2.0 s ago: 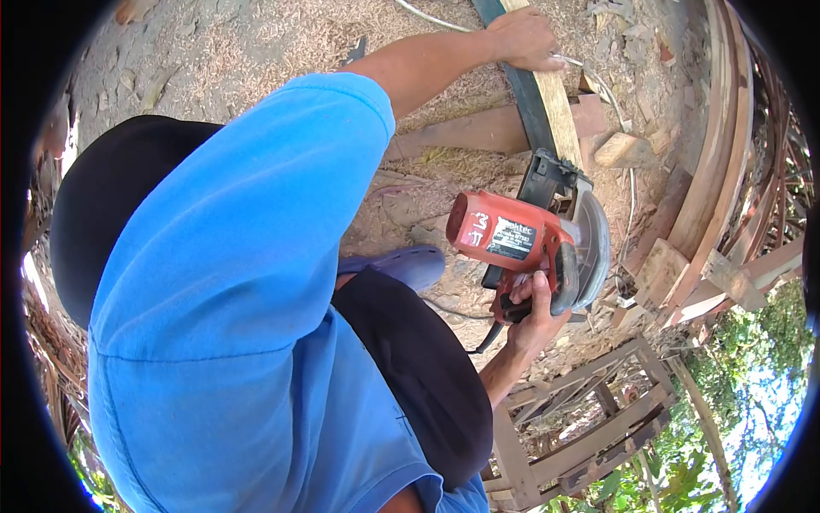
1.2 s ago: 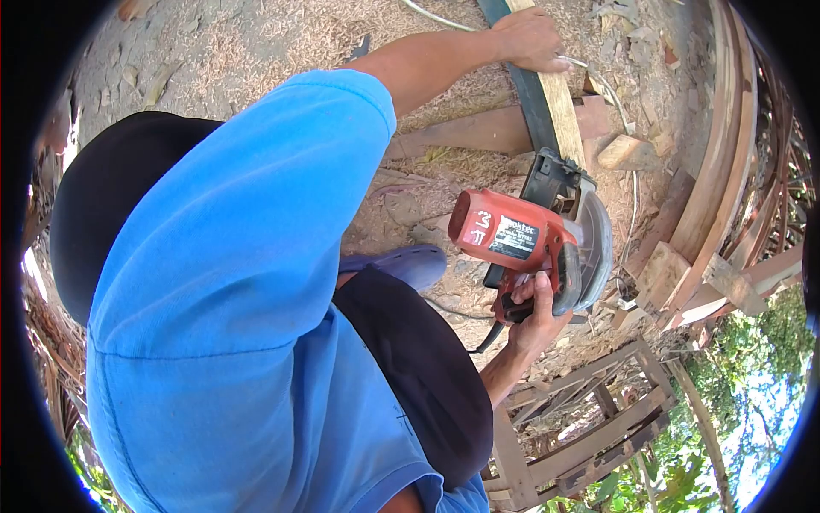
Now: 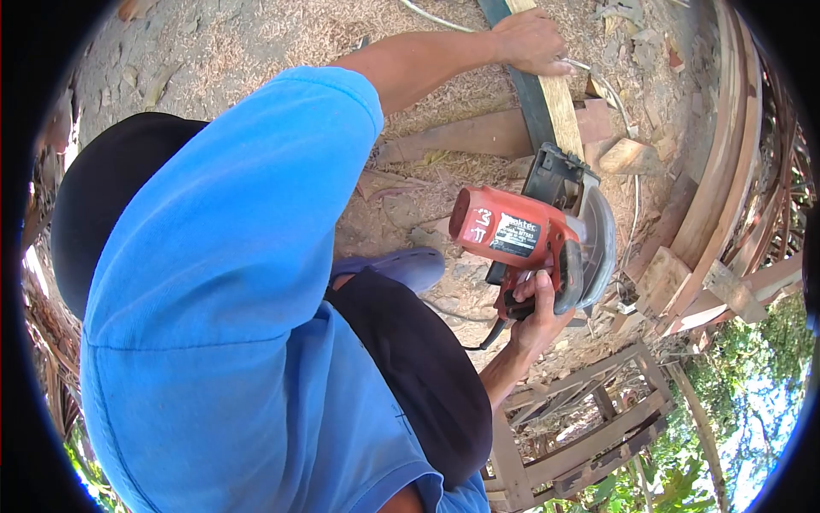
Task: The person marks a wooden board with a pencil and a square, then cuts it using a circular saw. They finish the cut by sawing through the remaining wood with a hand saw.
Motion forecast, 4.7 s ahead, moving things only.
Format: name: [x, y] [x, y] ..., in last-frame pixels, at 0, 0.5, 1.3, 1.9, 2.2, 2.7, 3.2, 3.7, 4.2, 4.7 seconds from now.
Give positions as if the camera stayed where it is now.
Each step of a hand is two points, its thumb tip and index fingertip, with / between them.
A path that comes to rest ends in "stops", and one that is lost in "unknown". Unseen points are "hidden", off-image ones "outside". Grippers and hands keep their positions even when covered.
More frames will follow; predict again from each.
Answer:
red circular saw: [541, 236] [544, 226] [547, 213] [550, 203] [552, 196] [556, 184] [563, 167] [579, 139] [598, 120] [603, 113]
pale wooden board with dark side: [533, 51] [532, 49] [530, 49] [530, 48] [530, 48] [529, 45] [528, 45] [526, 40] [527, 36] [527, 33]
right hand: [542, 273]/[544, 268] [546, 265]/[546, 264] [549, 256]/[553, 250] [552, 250]/[558, 240] [553, 247]/[559, 237] [558, 236]/[561, 231] [563, 224]/[566, 219] [573, 199]/[574, 197] [580, 178]/[580, 170] [583, 166]/[581, 161]

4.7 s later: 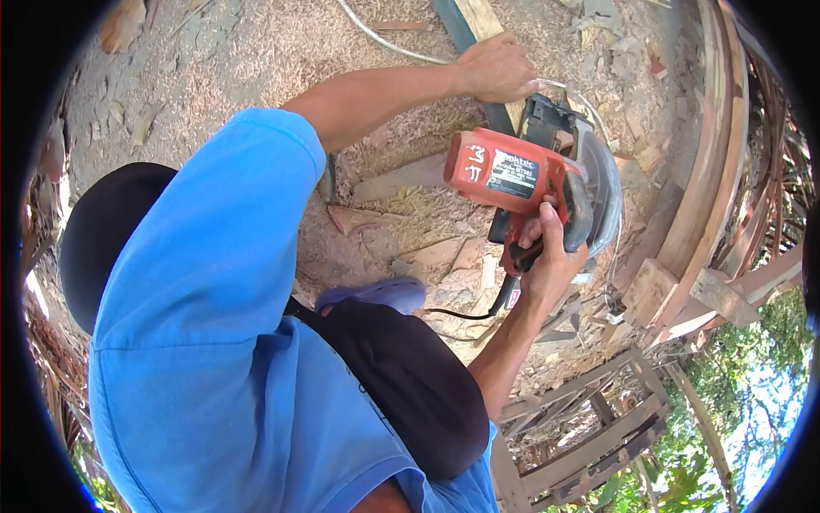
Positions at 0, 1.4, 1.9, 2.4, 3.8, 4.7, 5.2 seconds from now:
red circular saw: [541, 180] [443, 405] [454, 401] stops
pale wooden board with dark side: [495, 60] [514, 104] [517, 109] [533, 100] [551, 84] [547, 88] [545, 94]
hand saw with wooden handle: [551, 335] [551, 335] [575, 399] [587, 457] [570, 359] [548, 287] [558, 208]
left hand: [540, 88]/[516, 81] [546, 94]/[535, 77] [506, 153]/[553, 141] [519, 132]/[556, 133] [530, 121]/[578, 108] [517, 132]/[565, 107] [520, 135]/[565, 112]
right hand: [546, 205]/[546, 197] [419, 377]/[421, 377] [479, 342]/[494, 347] [514, 393]/[521, 396] [490, 371]/[511, 358] [496, 324]/[520, 308] [523, 271]/[545, 256]

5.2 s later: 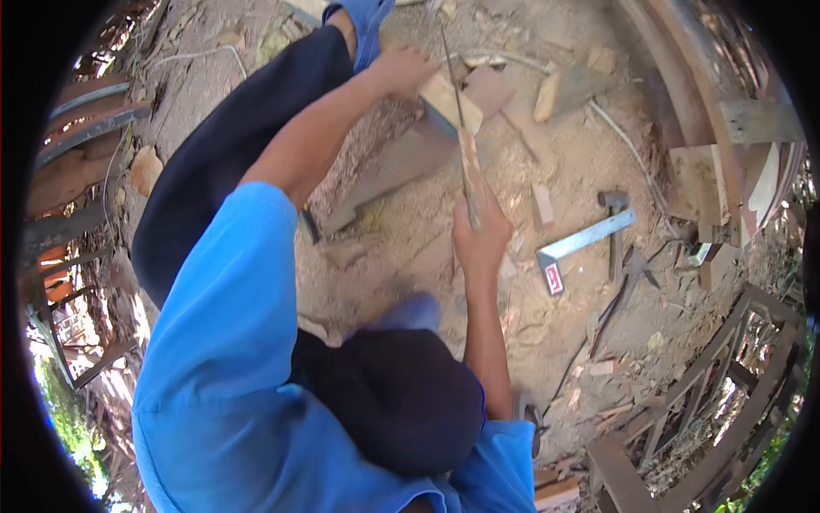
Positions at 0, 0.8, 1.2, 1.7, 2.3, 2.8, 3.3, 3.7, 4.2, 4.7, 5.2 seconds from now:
hand saw with wooden handle: [464, 132] [474, 210] [481, 249] [481, 252] [473, 193] [474, 193] [470, 189] [476, 241] [475, 238] [475, 235] [472, 224]
left hand: [414, 109]/[433, 66] [414, 110]/[434, 66] [423, 88]/[429, 62] [419, 73]/[424, 58] [415, 100]/[428, 60] stops
right hand: [466, 210]/[484, 183] [473, 283]/[484, 268] [476, 323]/[485, 308] [478, 338]/[494, 315] [469, 277]/[488, 245] [469, 272]/[489, 243] [469, 272]/[485, 247] [473, 319]/[490, 294] [474, 315]/[491, 285] [476, 309]/[491, 280] [466, 300]/[487, 273]

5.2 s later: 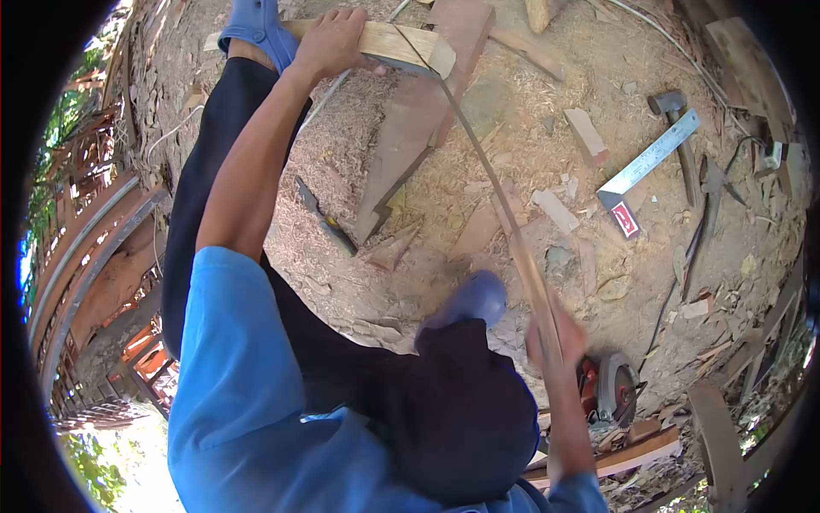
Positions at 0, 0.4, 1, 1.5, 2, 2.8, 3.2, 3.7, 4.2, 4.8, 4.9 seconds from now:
pale wooden board with dark side: [333, 40] [334, 38] [332, 39] [329, 36] [326, 35] [326, 37] [330, 35] [314, 37] [330, 46] [339, 39] [335, 40]
hand saw with wooden handle: [498, 192] [507, 208] [489, 171] [463, 120] [452, 103] [473, 139] [500, 179] [419, 68] [510, 201] [503, 176] [437, 74]
left hand: [375, 66]/[360, 20] [373, 66]/[358, 21] [374, 62]/[359, 19] [362, 53]/[351, 18] [366, 55]/[349, 15] [364, 61]/[352, 13] [364, 61]/[353, 14] [365, 64]/[354, 17] [376, 67]/[364, 21] [374, 65]/[365, 16] [370, 62]/[361, 14]
right hand: [518, 284]/[535, 247] [535, 309]/[545, 274] [518, 274]/[529, 240] [496, 214]/[502, 182] [502, 210]/[505, 176] [509, 246]/[522, 204] [534, 300]/[544, 264] [455, 144]/[465, 109] [535, 319]/[556, 281] [534, 277]/[541, 242] [489, 181]/[495, 147]

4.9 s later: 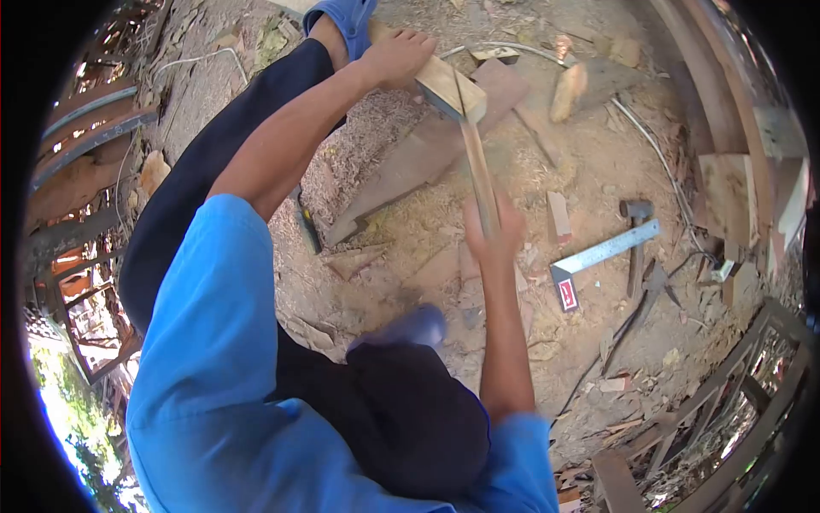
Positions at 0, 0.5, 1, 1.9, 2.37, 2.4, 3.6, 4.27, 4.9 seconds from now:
hand saw with wooden handle: [469, 128] [465, 113] [466, 113] [463, 121] [462, 118] [462, 106] [475, 259] [457, 118] [466, 165]
left hand: [412, 89]/[428, 44] [413, 92]/[428, 48] [410, 91]/[424, 49] [414, 91]/[426, 48] [415, 89]/[427, 46] [413, 91]/[424, 48] [406, 91]/[418, 52] [406, 91]/[421, 48] [407, 69]/[416, 50]
right hand: [475, 230]/[488, 204] [469, 207]/[484, 183] [465, 207]/[488, 172] [467, 227]/[484, 197] [462, 205]/[479, 177] [462, 208]/[479, 179] [476, 353]/[494, 321] [458, 201]/[474, 174] [462, 263]/[481, 233]

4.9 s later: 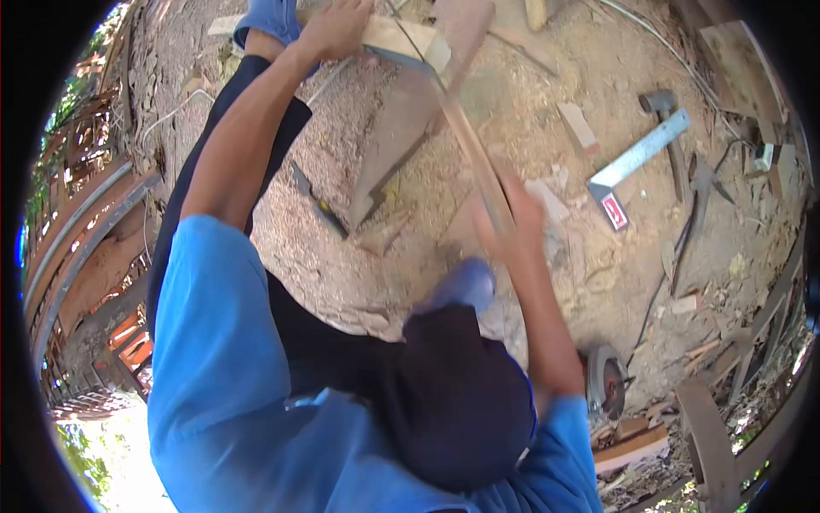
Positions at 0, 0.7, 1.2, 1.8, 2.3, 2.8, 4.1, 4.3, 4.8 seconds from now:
pale wooden board with dark side: [333, 29] [335, 34] [333, 35] [327, 34] [328, 38] [324, 41] [317, 47] [320, 48] [329, 53]
hand saw with wooden handle: [445, 96] [481, 163] [459, 129] [425, 77] [424, 81] [424, 93] [402, 74] [470, 177] [483, 206]
left hand: [358, 34]/[359, 13] [357, 40]/[353, 15] [358, 43]/[358, 14] [354, 44]/[348, 13] [356, 49]/[353, 16] [354, 49]/[353, 18] [348, 41]/[346, 18] [352, 52]/[346, 25] [348, 53]/[350, 32]
right hand: [479, 202]/[489, 163] [491, 240]/[501, 206] [487, 232]/[498, 196] [457, 168]/[471, 125] [459, 186]/[471, 142] [456, 197]/[471, 154] [442, 169]/[452, 119] [494, 275]/[506, 231] [506, 306]/[517, 266]

